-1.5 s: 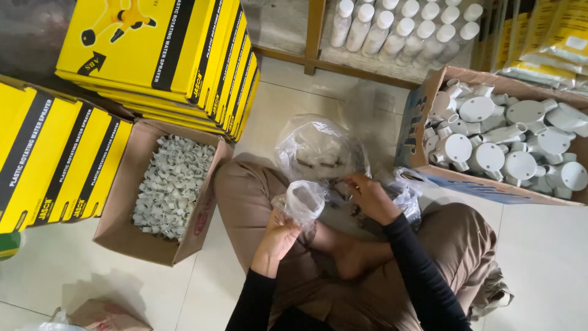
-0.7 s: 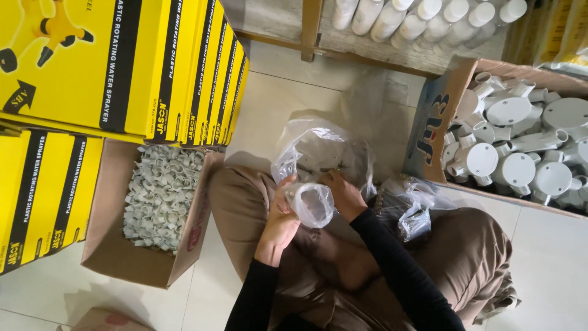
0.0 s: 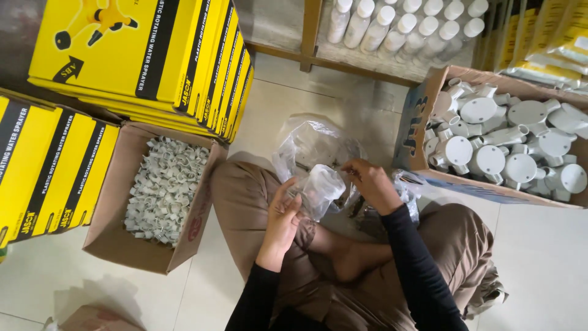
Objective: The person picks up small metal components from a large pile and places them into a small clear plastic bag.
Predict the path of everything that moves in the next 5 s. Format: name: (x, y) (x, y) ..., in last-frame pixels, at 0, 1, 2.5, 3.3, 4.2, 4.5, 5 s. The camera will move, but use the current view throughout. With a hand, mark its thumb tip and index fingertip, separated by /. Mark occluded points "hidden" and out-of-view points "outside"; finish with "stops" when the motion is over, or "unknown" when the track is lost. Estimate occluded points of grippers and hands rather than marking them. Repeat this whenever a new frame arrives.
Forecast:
small clear plastic bag: (317, 191) (330, 212) (345, 250) (347, 236) (344, 223) (350, 218) (301, 207)
bunch of thin metal pins: (342, 169) (370, 177) hidden hidden hidden hidden hidden
left hand: (299, 197)/(293, 180) (307, 218)/(303, 197) (321, 242)/(326, 212) (316, 207)/(329, 193) (343, 242)/(330, 178) (338, 231)/(339, 213) (292, 224)/(294, 186)
right hand: (348, 176)/(343, 168) (381, 183)/(378, 174) (382, 294)/(385, 278) (377, 282)/(383, 276) (392, 232)/(376, 255) (389, 225)/(366, 242) (371, 172)/(365, 158)

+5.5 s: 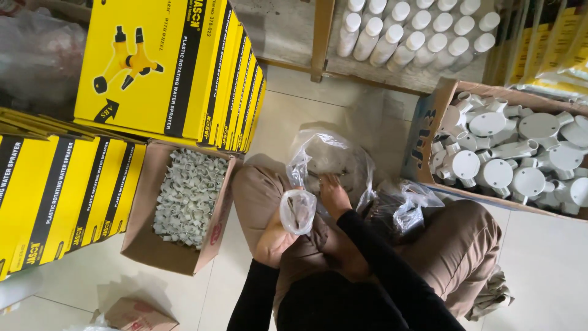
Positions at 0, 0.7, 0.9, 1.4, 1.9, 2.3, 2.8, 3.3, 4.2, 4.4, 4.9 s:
small clear plastic bag: (298, 211) (289, 203) (291, 205) (315, 206) (353, 242) (354, 249) (356, 243) (357, 255) (349, 255) (350, 253) (351, 246)
bunch of thin metal pins: hidden hidden hidden (340, 175) (402, 247) (395, 242) (394, 245) hidden hidden hidden hidden
left hand: (302, 216)/(302, 194) (294, 217)/(288, 194) (294, 219)/(289, 196) (310, 222)/(295, 179) (346, 239)/(349, 233) (347, 243)/(350, 240) (348, 240)/(351, 232) (348, 247)/(351, 238) (352, 249)/(355, 242) (353, 252)/(354, 245) (355, 262)/(355, 241)
right hand: (322, 185)/(318, 178) (304, 174)/(306, 173) (300, 169)/(300, 167) (342, 173)/(341, 169) (422, 248)/(413, 240) (408, 240)/(399, 231) (401, 247)/(394, 239) (394, 259)/(391, 225) (376, 257)/(366, 241) (382, 254)/(365, 235) (373, 247)/(357, 233)

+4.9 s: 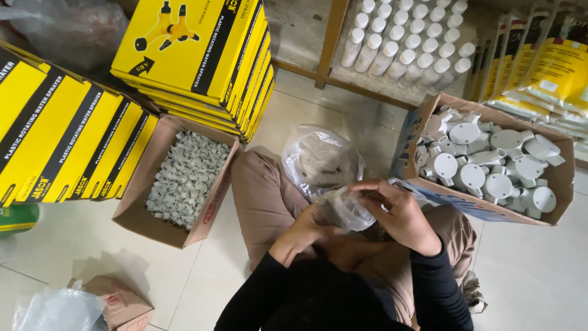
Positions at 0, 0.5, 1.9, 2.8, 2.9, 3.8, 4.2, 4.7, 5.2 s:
small clear plastic bag: (343, 211) (313, 189) (326, 189) (304, 193) (304, 191) (337, 197) (341, 204) (340, 201) (343, 196)
bunch of thin metal pins: hidden hidden (356, 186) hidden hidden (367, 199) (379, 206) (361, 204) hidden
left hand: (344, 233)/(345, 216) (317, 207)/(317, 187) (322, 190)/(321, 185) (295, 191)/(298, 190) (296, 189)/(299, 187) (320, 200)/(318, 183) (330, 201)/(329, 187) (330, 193)/(326, 175) (331, 187)/(332, 166)
right hand: (363, 202)/(350, 188) (335, 196)/(328, 190) (355, 188)/(352, 183) (322, 171)/(330, 173) (326, 173)/(331, 176) (382, 210)/(367, 193) (369, 207)/(370, 201) (373, 204)/(362, 201) (374, 216)/(375, 212)

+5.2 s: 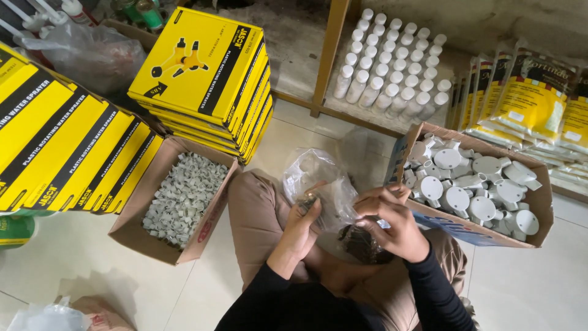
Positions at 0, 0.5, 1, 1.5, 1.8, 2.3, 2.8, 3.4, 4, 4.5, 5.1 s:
small clear plastic bag: (329, 206) (328, 210) (300, 208) (300, 198) (303, 199) (302, 200) (305, 205) (314, 215) (321, 216) (333, 224) (330, 216)
bunch of thin metal pins: hidden hidden hidden hidden hidden hidden hidden (346, 198) (356, 207) hidden hidden
left hand: (319, 200)/(322, 181) (331, 223)/(335, 205) (302, 225)/(302, 206) (299, 212)/(302, 196) (301, 212)/(304, 197) (301, 212)/(302, 191) (299, 204)/(299, 193) (309, 210)/(309, 208) (316, 212)/(315, 207) (329, 218)/(335, 205) (326, 212)/(330, 195)
right hand: (355, 221)/(355, 216) (357, 206)/(353, 207) (324, 196)/(317, 191) (321, 216)/(318, 215) (306, 208)/(308, 194) (307, 211)/(306, 203) (338, 194)/(336, 194) (366, 197)/(360, 190) (369, 204)/(355, 199) (366, 212)/(345, 209) (346, 200)/(337, 191)

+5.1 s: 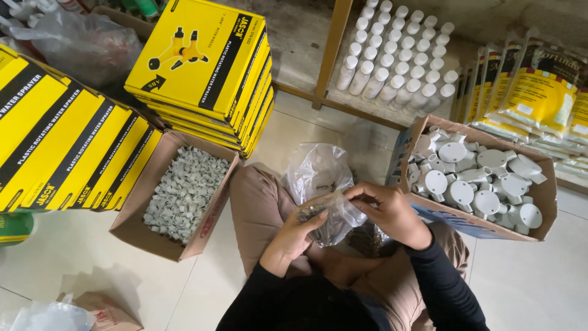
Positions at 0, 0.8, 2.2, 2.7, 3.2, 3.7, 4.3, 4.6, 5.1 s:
small clear plastic bag: (333, 217) (323, 212) (311, 185) (299, 186) (300, 187) (330, 217) (348, 225) (339, 222) (350, 221)
large clear plastic bag: (318, 171) (318, 171) (321, 183) (316, 185) (318, 173) stops
bunch of thin metal pins: hidden hidden hidden hidden (329, 180) (348, 183) (363, 205) (357, 205) hidden
left hand: (329, 212)/(332, 194) (327, 222)/(322, 200) (322, 193)/(315, 187) (313, 194)/(309, 187) (306, 197)/(298, 185) (330, 227)/(332, 208) (339, 220)/(349, 205) (322, 213)/(332, 201) (335, 218)/(345, 206)
right hand: (350, 201)/(340, 192) (336, 206)/(321, 199) (344, 212)/(345, 189) (333, 194)/(327, 189) (329, 184)/(328, 178) (360, 180)/(349, 166) (364, 211)/(351, 206) (370, 228)/(363, 200) (382, 220)/(379, 212)

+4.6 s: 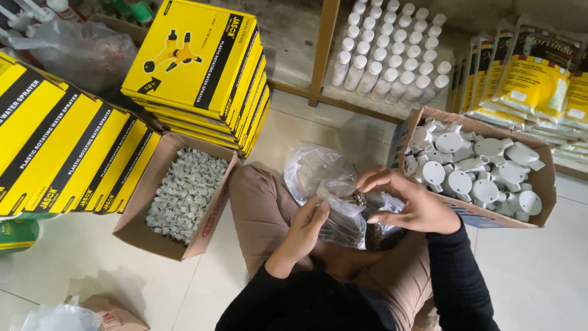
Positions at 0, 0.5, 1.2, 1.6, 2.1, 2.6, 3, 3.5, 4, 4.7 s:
small clear plastic bag: (340, 216) (349, 213) (343, 211) (346, 212) (340, 201) (323, 193) (307, 185) (307, 178) (308, 182) (308, 189)
left hand: (322, 208)/(333, 196) (335, 211)/(344, 200) (342, 212)/(340, 205) (346, 222)/(348, 197) (339, 211)/(341, 206) (330, 214)/(326, 206) (314, 199)/(306, 194) (315, 189)/(302, 187) (317, 194)/(305, 192) (318, 198)/(316, 192)
right hand: (370, 219)/(361, 192) (381, 210)/(377, 203) (364, 210)/(360, 208) (365, 207)/(365, 210) (353, 211)/(356, 206) (363, 155)/(355, 153) (343, 202)/(343, 198) (340, 184)/(337, 181) (335, 189)/(338, 185) (333, 184)/(333, 180)

